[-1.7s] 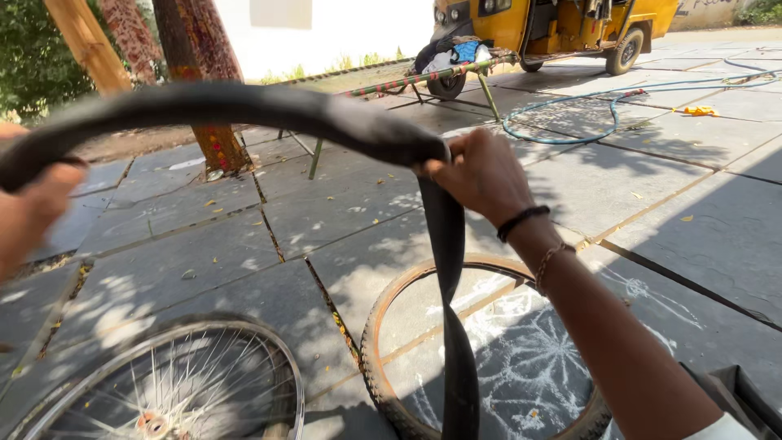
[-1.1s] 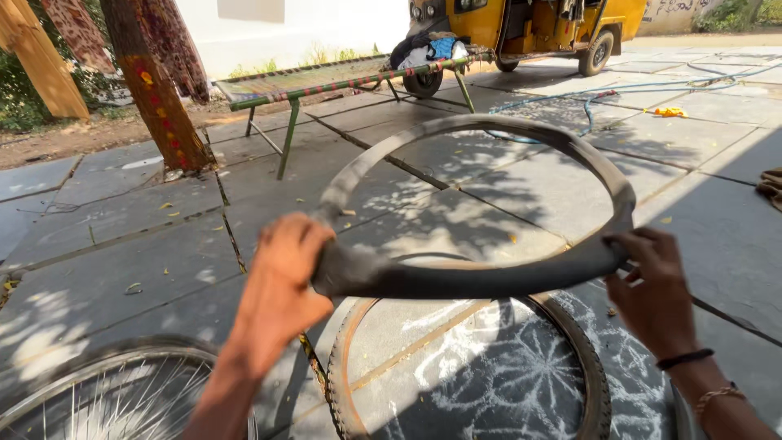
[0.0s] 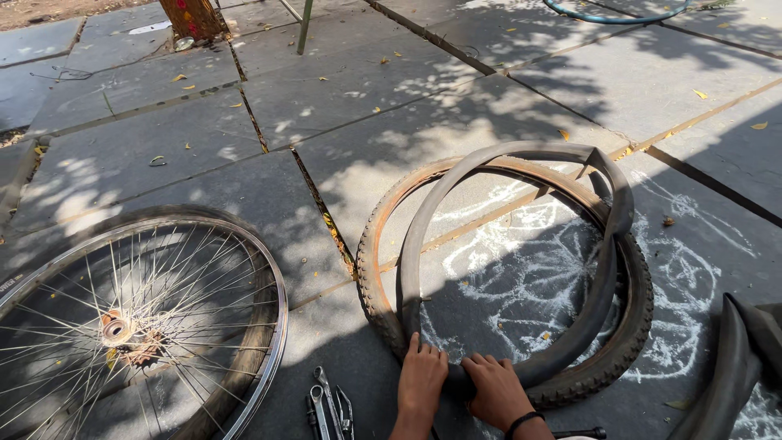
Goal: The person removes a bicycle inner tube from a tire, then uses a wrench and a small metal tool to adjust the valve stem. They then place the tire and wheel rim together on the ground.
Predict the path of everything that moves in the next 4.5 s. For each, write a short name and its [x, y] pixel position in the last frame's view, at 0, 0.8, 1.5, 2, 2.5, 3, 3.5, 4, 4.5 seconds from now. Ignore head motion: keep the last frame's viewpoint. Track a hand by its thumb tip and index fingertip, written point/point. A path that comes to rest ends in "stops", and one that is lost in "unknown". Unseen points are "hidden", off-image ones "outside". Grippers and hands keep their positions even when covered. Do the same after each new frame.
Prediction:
black rubber inner tube: [516, 266] [509, 278] [436, 281] [430, 272] [436, 258] [429, 255] [436, 255] stops
dusty knobby bicycle tire: [505, 281] [498, 295] [429, 300] [424, 292] [425, 280] [433, 278] stops
silver ring wrench: [320, 413] [320, 413] [320, 413] [320, 413] [320, 413] [320, 413] [322, 398] [308, 439] outside
bunch of thin steel spanners: [337, 406] [337, 406] [337, 406] [337, 406] [337, 406] [337, 406] [335, 411] [324, 414] outside
left hand: [432, 382]/[436, 360] [413, 371]/[405, 370] [419, 406]/[404, 381] [355, 413]/[335, 370] [352, 406]/[340, 367] [365, 413]/[324, 376] [343, 404]/[334, 376] [337, 413]/[331, 384] outside/[312, 422]
right hand: [475, 400]/[466, 370] [453, 375]/[450, 364] [458, 389]/[448, 380] [395, 408]/[411, 369] [446, 383]/[443, 370] [386, 382]/[390, 357] [372, 425]/[373, 412] outside outside

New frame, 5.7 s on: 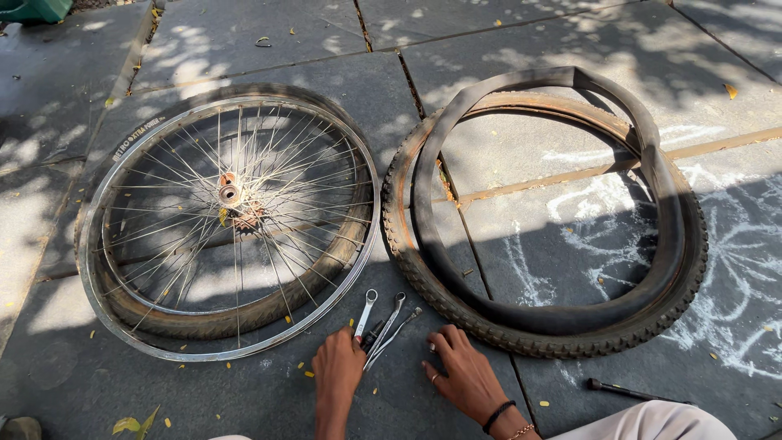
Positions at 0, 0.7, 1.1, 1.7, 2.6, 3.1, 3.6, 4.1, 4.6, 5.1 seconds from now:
silver ring wrench: [354, 336] [321, 340] [334, 341] [341, 351] [474, 346] [464, 344] [361, 312] [420, 338] [412, 335] [405, 349]
dark metal axle rod with nuts: [371, 336] [371, 336] [371, 336] [371, 336] [377, 338] [354, 321] [318, 324] [376, 342] [375, 338] [366, 342]
left hand: [356, 338]/[353, 344] [337, 330]/[334, 323] [348, 334]/[339, 321] [344, 354]/[334, 347] [367, 346]/[361, 348] [357, 334]/[350, 345] [321, 326]/[319, 344] [376, 341]/[375, 340] [367, 341]/[365, 342] [358, 343]/[356, 350]
right hand: [428, 368]/[431, 343] [434, 371]/[427, 356] [435, 374]/[430, 359] [433, 370]/[432, 354] [466, 356]/[456, 361] [461, 354]/[466, 358] [365, 333]/[371, 325] [424, 356]/[426, 339] [426, 365]/[424, 358] [413, 372]/[418, 371]

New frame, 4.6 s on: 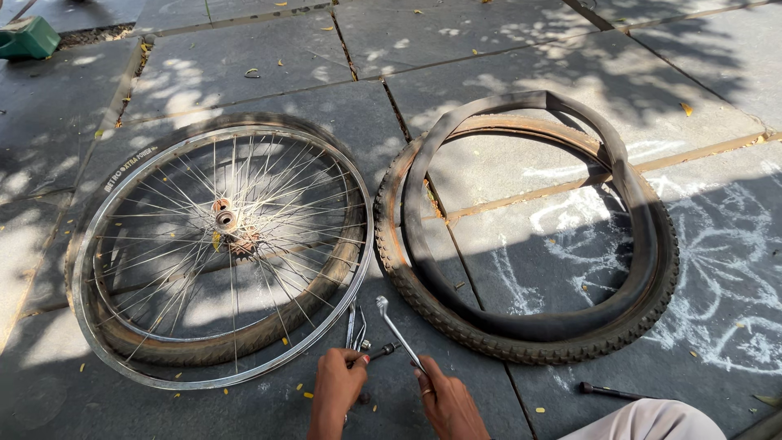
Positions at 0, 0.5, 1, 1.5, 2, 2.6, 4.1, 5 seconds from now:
silver ring wrench: [408, 348] [401, 364] [395, 356] [399, 354] [402, 359] [396, 360] [403, 359] [423, 356]
left hand: [364, 358]/[362, 360] [355, 361]/[353, 368] [354, 359]/[354, 370] [352, 358]/[354, 372] [360, 357]/[355, 363] [363, 364]/[359, 362] [360, 368]/[358, 362] [348, 374]/[350, 359]
right hand: [423, 378]/[420, 372] [410, 387]/[415, 386] [409, 384]/[413, 382] [411, 381]/[415, 365] [416, 386]/[414, 374] [412, 391]/[410, 380] [418, 390]/[419, 381] [428, 376]/[432, 385]

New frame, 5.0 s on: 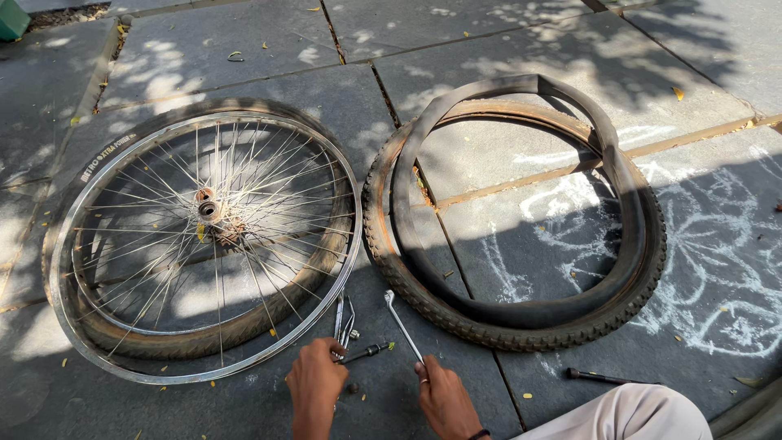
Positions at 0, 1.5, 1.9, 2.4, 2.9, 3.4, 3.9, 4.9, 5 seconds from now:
silver ring wrench: [413, 346] [392, 368] [390, 363] [385, 360] [394, 355] [406, 362] [397, 360] [401, 351] [401, 351]
dark metal axle rod with nuts: [360, 354] [360, 341] [344, 319] [347, 323] [363, 324] [335, 323] [394, 337] [397, 354] [390, 348]
left hand: [337, 366]/[339, 350] [375, 335]/[388, 315] [356, 318]/[346, 308] [364, 309]/[344, 288] [374, 322]/[380, 308] [327, 311]/[333, 299] [404, 328]/[408, 326] [388, 343]/[393, 332] [380, 339]/[384, 329]
right hand: [418, 366]/[423, 374] [402, 382]/[407, 403] [401, 378]/[405, 399] [401, 382]/[405, 403] [415, 374]/[424, 388] [416, 382]/[427, 381] [426, 360]/[416, 360] [426, 352]/[414, 373] [432, 348]/[422, 350]

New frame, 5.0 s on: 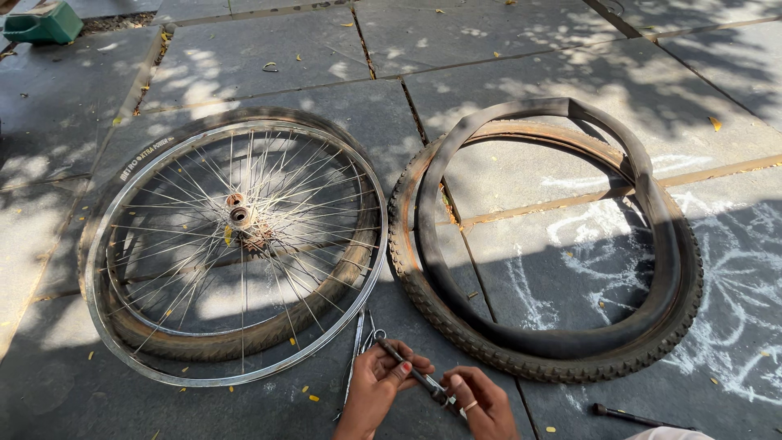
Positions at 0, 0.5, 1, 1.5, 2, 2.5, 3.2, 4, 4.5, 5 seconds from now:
dark metal axle rod with nuts: [415, 373] [413, 371] [428, 379] [419, 364] [405, 351] [419, 355] stops
left hand: [407, 362]/[412, 353] [412, 362]/[414, 355] [429, 369]/[430, 362] [420, 361]/[420, 356] [388, 344]/[387, 337] [412, 346]/[411, 341] stops
right hand: [458, 376]/[447, 376] [427, 425]/[433, 377] [422, 439]/[440, 381] [425, 415]/[436, 362] [448, 369]/[448, 348] [454, 363]/[446, 380] [449, 378]/[449, 364] [455, 358]/[443, 378] [445, 371]/[449, 367] [445, 377]/[446, 366]

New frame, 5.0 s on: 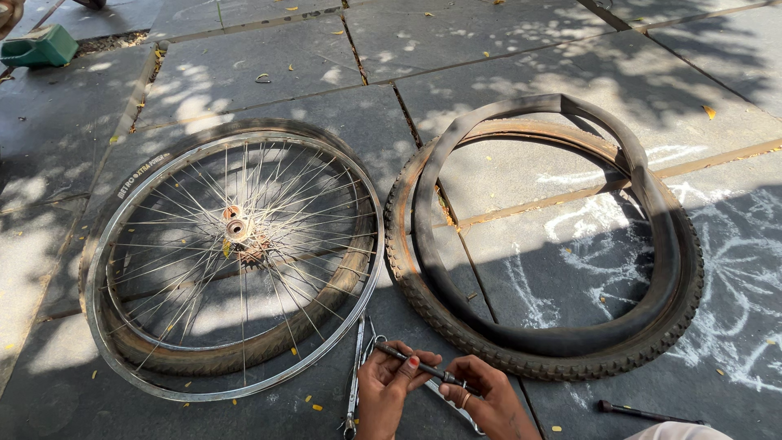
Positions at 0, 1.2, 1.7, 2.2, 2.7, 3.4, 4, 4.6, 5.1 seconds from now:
silver ring wrench: [433, 387] [437, 404] [421, 371] [405, 363] [406, 365] [406, 360] [401, 379] [403, 360] [400, 377]
dark metal axle rod with nuts: [422, 365] [375, 352] [366, 347] [368, 353] [367, 358] [365, 358] [355, 359] stops
left hand: [414, 357]/[412, 350] [371, 347]/[371, 347] [367, 345]/[366, 348] [370, 348]/[371, 359] [369, 352]/[368, 371] [364, 350]/[363, 364] [355, 350]/[358, 358] stops
right hand: [443, 384]/[445, 372] [456, 427]/[457, 424] [435, 404]/[436, 387] [418, 396]/[422, 383] [420, 408]/[422, 394] [420, 404]/[422, 391] [423, 414]/[419, 403] [417, 404]/[421, 386] [419, 413]/[420, 394]

